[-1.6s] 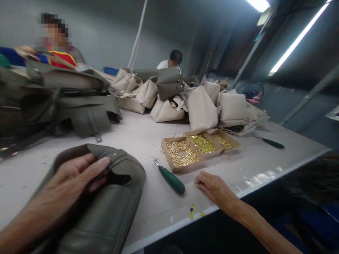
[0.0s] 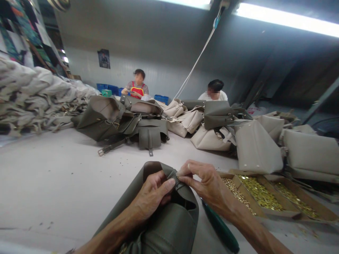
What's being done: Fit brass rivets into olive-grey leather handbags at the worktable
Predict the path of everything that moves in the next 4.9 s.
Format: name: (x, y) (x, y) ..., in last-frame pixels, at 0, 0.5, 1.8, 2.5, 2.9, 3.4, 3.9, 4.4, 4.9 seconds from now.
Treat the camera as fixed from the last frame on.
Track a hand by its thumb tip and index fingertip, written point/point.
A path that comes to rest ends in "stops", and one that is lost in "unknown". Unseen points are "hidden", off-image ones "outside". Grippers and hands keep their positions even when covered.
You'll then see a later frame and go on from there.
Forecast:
olive-grey leather handbag: (163, 215) (163, 219) (163, 216) (164, 218) (163, 218) (162, 225) (162, 222) (161, 224) (157, 231)
small brass rivet: (178, 178) (178, 179) (175, 173) (178, 172) (177, 168) (176, 171) (173, 172) hidden hidden
left hand: (178, 178)/(181, 179) (180, 180)/(182, 182) (177, 177)/(177, 179) (178, 176)/(179, 180) (177, 173)/(179, 171) (176, 174)/(179, 170) (175, 174)/(177, 170) (175, 175)/(177, 173) (176, 178)/(178, 176)
right hand: (179, 177)/(181, 183) (181, 179)/(181, 180) (178, 174)/(177, 176) (180, 172)/(179, 176) (179, 168)/(177, 171) (178, 170)/(176, 174) (175, 172)/(175, 178) (172, 172)/(177, 175) (174, 174)/(171, 159)

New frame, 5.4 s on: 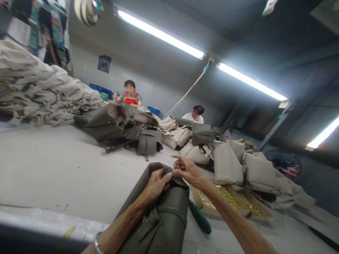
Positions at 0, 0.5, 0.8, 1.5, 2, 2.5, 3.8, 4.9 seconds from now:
olive-grey leather handbag: (159, 210) (160, 204) (164, 202) (167, 193) (168, 194) (167, 197) (173, 182) (173, 182)
left hand: (175, 172)/(174, 172) (174, 170)/(173, 171) (175, 171)/(175, 171) (175, 168)/(175, 171) (175, 170)/(175, 174) (176, 171)/(174, 175) (192, 163)/(195, 161) (190, 167)/(198, 169)
right hand: (173, 171)/(171, 158) (172, 170)/(168, 158) (171, 170)/(169, 159) (174, 169)/(172, 155) (175, 170)/(169, 155) (172, 169)/(167, 153) (212, 183)/(187, 163) (203, 182)/(194, 164)

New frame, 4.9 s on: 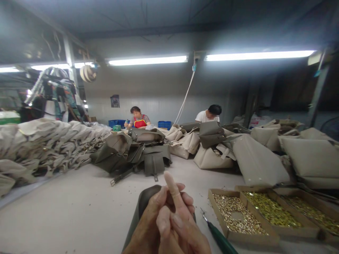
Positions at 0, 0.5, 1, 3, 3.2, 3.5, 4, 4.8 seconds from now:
olive-grey leather handbag: (146, 212) (146, 212) (146, 212) outside (165, 253) outside (163, 237) (167, 226)
left hand: (164, 189)/(178, 188) (178, 206)/(187, 210) (176, 209)/(189, 214) unknown

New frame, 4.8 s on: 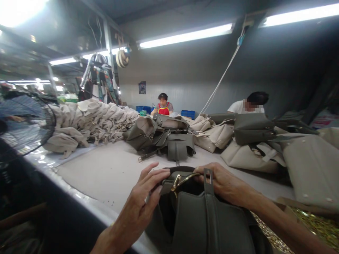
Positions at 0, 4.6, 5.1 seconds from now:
olive-grey leather handbag: (199, 219) (206, 217) (201, 221)
small brass rivet: hidden (281, 178) (176, 178)
left hand: (160, 188)/(171, 176) (182, 188)/(180, 180) (173, 178)/(171, 174)
right hand: (198, 180)/(204, 187) (287, 182)/(282, 181) (178, 177)/(177, 177)

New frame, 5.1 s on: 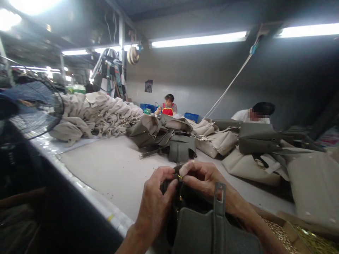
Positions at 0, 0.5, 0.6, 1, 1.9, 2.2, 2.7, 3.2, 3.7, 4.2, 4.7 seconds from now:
olive-grey leather handbag: (204, 224) (203, 226) (204, 226) (203, 237) (187, 230) (195, 222) (185, 211) (176, 211) (175, 208) (179, 209) (182, 212)
small brass rivet: (181, 179) (179, 177) (178, 177) (176, 179) (169, 185) (178, 178) hidden hidden hidden hidden hidden
left hand: (177, 178)/(175, 174) (176, 178)/(176, 177) (175, 179)/(178, 178) (174, 184)/(178, 183) (143, 203)/(140, 188) (155, 187)/(155, 179) (148, 186)/(155, 184) (144, 183)/(149, 188) (144, 181)/(148, 193) (148, 181)/(156, 184) (151, 181)/(157, 182)
right hand: (183, 178)/(182, 178) (183, 178)/(181, 179) (181, 177)/(181, 177) (176, 180)/(180, 181) (171, 189)/(171, 189) (179, 182)/(180, 182) (155, 205)/(151, 207) (153, 198)/(148, 197) (151, 194)/(148, 199) (154, 192)/(152, 194) (157, 190)/(159, 191)

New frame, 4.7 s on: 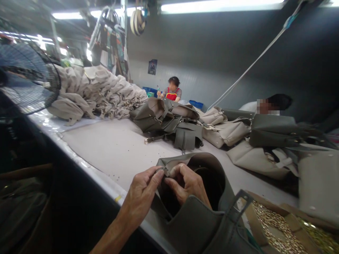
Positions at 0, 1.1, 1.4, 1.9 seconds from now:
olive-grey leather handbag: (199, 205) (200, 205) (203, 217) (202, 216)
left hand: (164, 170)/(169, 170) (166, 171)/(166, 166) (173, 184)/(165, 168) (191, 151)/(189, 144)
right hand: (168, 179)/(172, 180) (166, 180)/(177, 179) (176, 183)/(178, 183) (245, 158)/(247, 143)

